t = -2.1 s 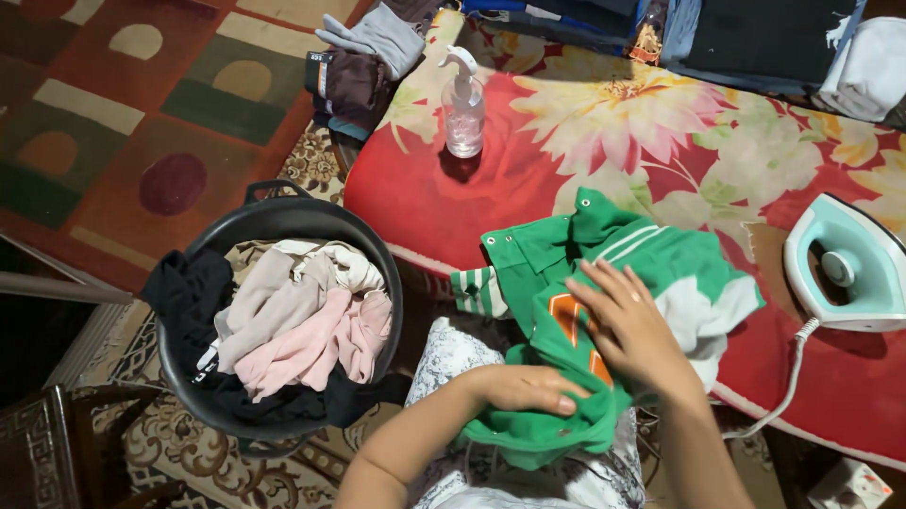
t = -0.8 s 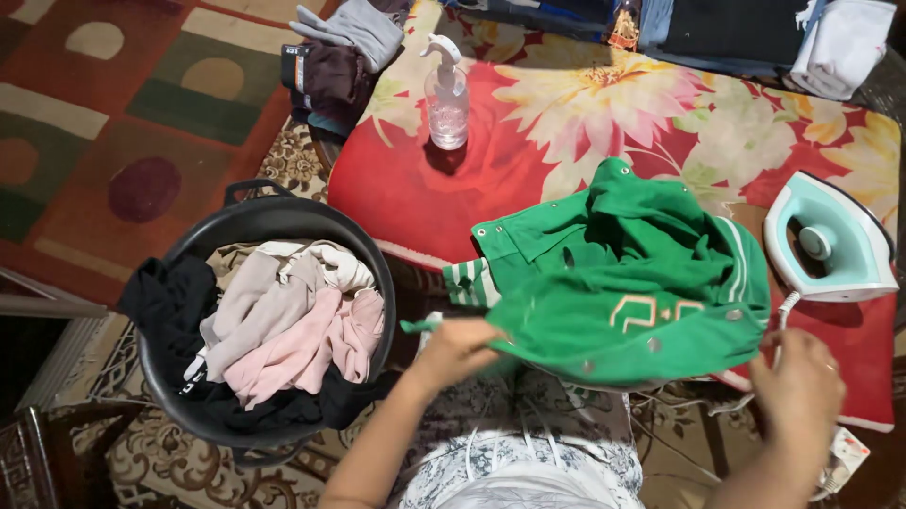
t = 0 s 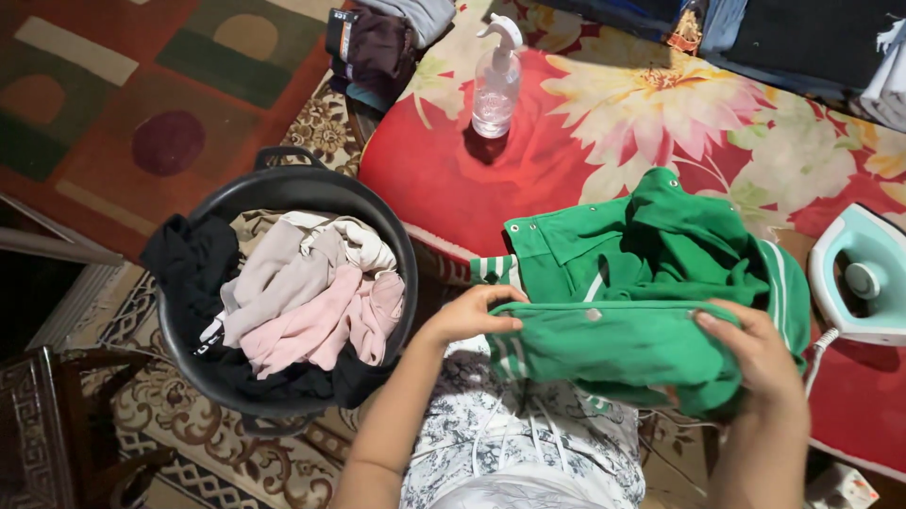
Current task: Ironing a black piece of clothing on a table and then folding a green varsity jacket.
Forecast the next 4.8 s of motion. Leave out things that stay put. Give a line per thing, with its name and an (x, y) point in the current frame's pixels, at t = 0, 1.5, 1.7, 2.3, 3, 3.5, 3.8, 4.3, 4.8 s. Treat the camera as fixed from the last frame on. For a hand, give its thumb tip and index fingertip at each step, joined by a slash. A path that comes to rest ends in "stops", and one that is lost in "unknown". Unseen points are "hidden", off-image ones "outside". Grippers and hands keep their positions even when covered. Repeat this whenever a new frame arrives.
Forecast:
green varsity jacket: (651, 300) (661, 303) (666, 309) (666, 308) (669, 309) stops
left hand: (520, 327)/(524, 312) (541, 321)/(545, 315) (546, 321)/(551, 317) (539, 302)/(525, 284) (551, 316)/(554, 314) (562, 329)/(557, 317) (559, 328)/(557, 317) (552, 324)/(552, 313) (546, 317)/(547, 308)
right hand: (702, 322)/(692, 316) (569, 310)/(564, 300) (578, 320)/(568, 312) (572, 344)/(570, 331) (571, 335)/(567, 317) (574, 330)/(583, 317) (571, 329)/(582, 318) (567, 328)/(573, 293) (566, 341)/(585, 312)

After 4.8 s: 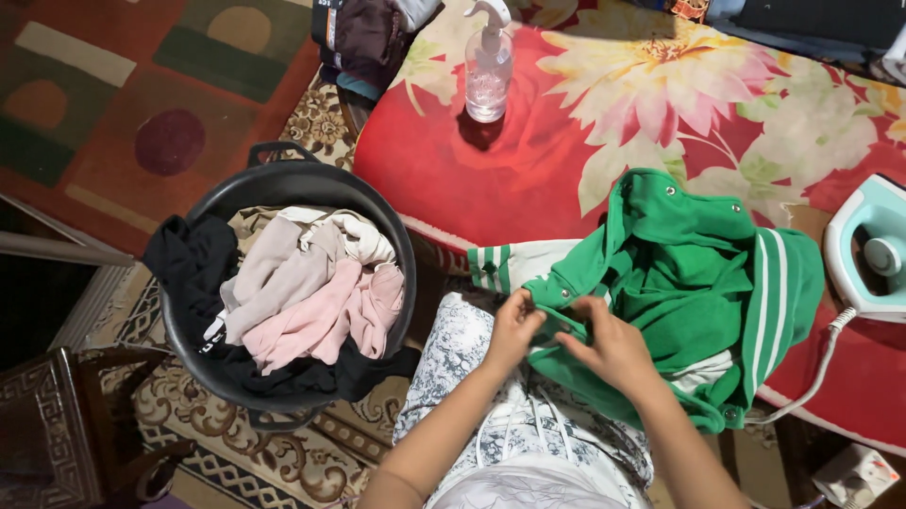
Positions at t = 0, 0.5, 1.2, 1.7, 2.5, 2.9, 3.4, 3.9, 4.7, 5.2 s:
green varsity jacket: (670, 301) (672, 301) (673, 304) (674, 307) (669, 305) (668, 299) (657, 294) (542, 276) (518, 288) (619, 222)
left hand: (542, 311)/(543, 302) (563, 307)/(564, 309) (573, 322)/(565, 321) (575, 334)/(570, 317) (558, 313)/(555, 303) (551, 298)/(552, 293) (516, 264)/(514, 268) (323, 164)/(329, 162) (311, 204)/(318, 211) (302, 85)/(308, 96)
right hand: (561, 336)/(580, 306) (582, 325)/(590, 313) (592, 333)/(595, 319) (588, 328)/(596, 307) (565, 309)/(568, 286) (562, 295)/(553, 266) (565, 313)/(579, 261) (722, 396)/(718, 362) (631, 239)/(644, 223) (809, 259)/(821, 256)

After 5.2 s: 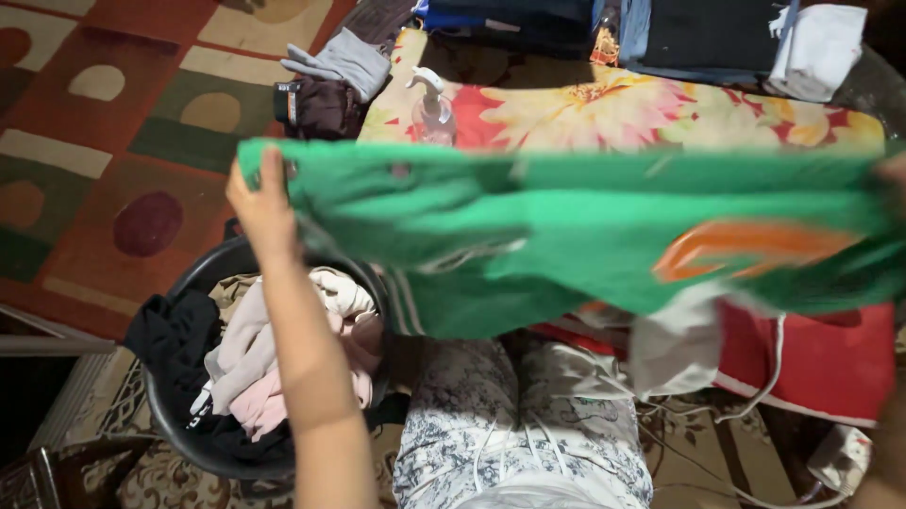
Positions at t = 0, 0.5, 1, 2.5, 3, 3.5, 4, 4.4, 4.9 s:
green varsity jacket: (566, 233) (514, 291) (517, 280) (524, 280) (532, 279) (531, 277) (532, 278) (531, 279) (523, 281)
left hand: (274, 150)/(280, 160) (317, 279)/(321, 282) (314, 265)/(319, 266) (635, 257)/(631, 240) (662, 246)/(663, 233) (663, 260)/(667, 251) (668, 278)/(673, 258) (661, 279)/(661, 264) (629, 258)/(621, 242)
right hand: (739, 245)/(749, 242) (673, 217)/(673, 206) (674, 184)/(675, 171) (643, 282)/(662, 279) (672, 275)/(670, 260) (664, 273)/(677, 265) (659, 281)/(666, 257) (652, 282)/(658, 263) (664, 281)/(669, 259)

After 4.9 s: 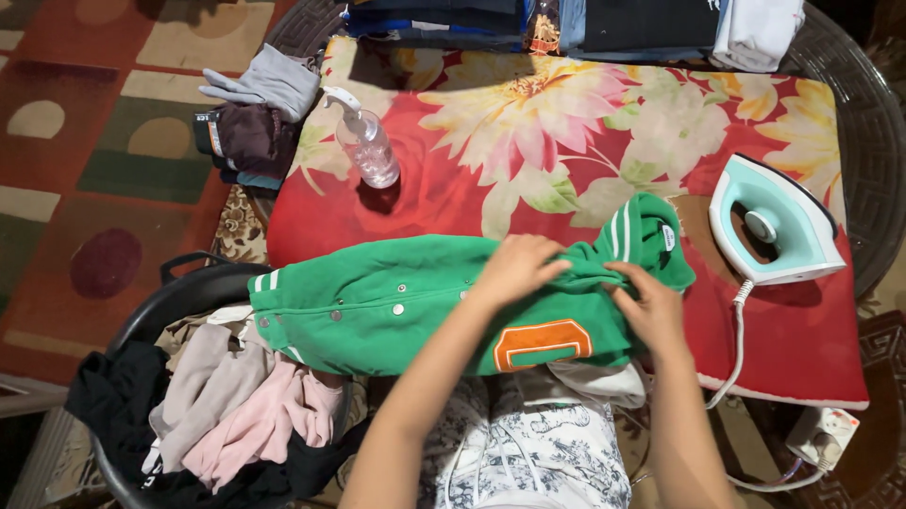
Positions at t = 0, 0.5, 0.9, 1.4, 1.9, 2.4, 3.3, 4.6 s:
green varsity jacket: (467, 300) (477, 304) (478, 305) (481, 306) (481, 306) (481, 309) (487, 301) (475, 302)
left hand: (569, 268)/(561, 252) (528, 249)/(521, 241) (531, 267)/(518, 251) (530, 266)/(526, 257) (535, 281)/(529, 256) (527, 277)/(525, 261) (493, 270)/(483, 261) (472, 263)/(466, 255)
right hand: (606, 288)/(610, 265) (539, 294)/(541, 280) (535, 295)/(535, 283) (537, 283)/(539, 270) (538, 277)/(543, 258) (533, 274)/(538, 252) (543, 276)/(545, 256) (474, 285)/(476, 275)

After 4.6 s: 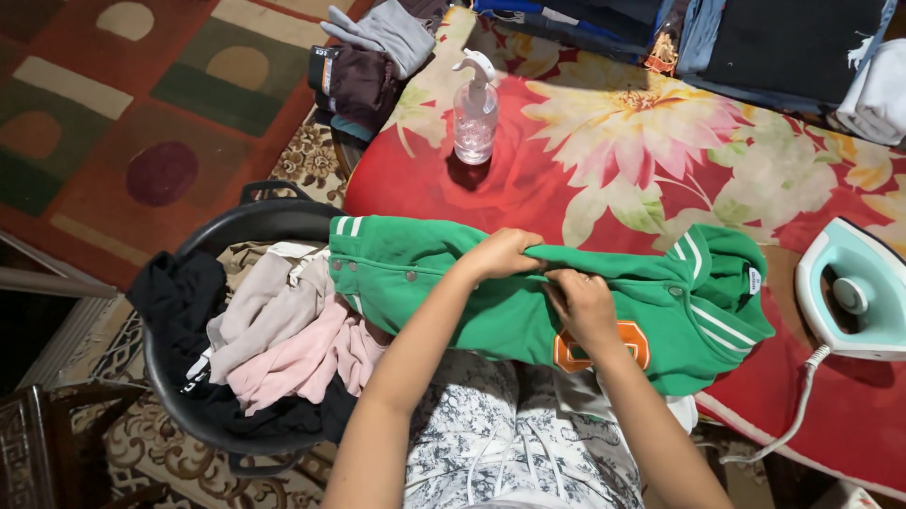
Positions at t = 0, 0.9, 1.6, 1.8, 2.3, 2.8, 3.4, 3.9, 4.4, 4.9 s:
green varsity jacket: (538, 304) (539, 302) (539, 304) (538, 306) (541, 303) (548, 306) (549, 305) (556, 309) stops
left hand: (543, 265)/(538, 255) (539, 276)/(553, 243) (527, 282)/(550, 253) (526, 275)/(543, 248) (490, 237)/(482, 222) (465, 270)/(458, 264) (463, 266)/(464, 251) (461, 283)/(473, 267) (476, 287)/(473, 271) (474, 289)/(470, 272)
right hand: (544, 287)/(549, 277) (547, 276)/(559, 244) (542, 283)/(549, 265) (543, 279)/(548, 258) (523, 279)/(522, 255) (483, 305)/(479, 296) (482, 301)/(479, 290) (487, 282)/(486, 272) (486, 283)/(485, 261) (486, 285)/(489, 275)

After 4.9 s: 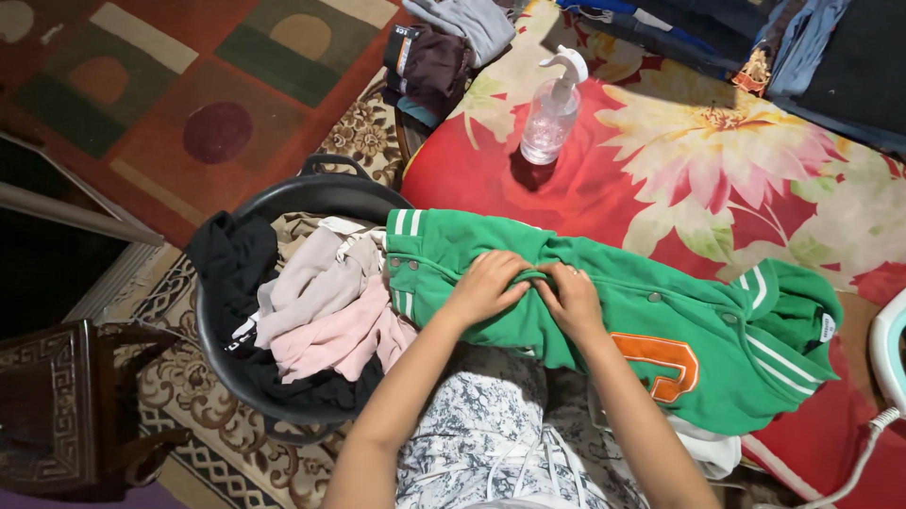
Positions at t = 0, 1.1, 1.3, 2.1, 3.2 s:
green varsity jacket: (609, 314) (590, 314) stops
left hand: (525, 283)/(523, 265) (464, 271)/(458, 253) (464, 265)/(460, 250) (459, 262)/(465, 242) (463, 270)/(470, 244)
right hand: (536, 281)/(540, 271) (474, 286)/(475, 283) (472, 288)/(466, 279) (468, 276)/(475, 266) (466, 271)/(471, 253)

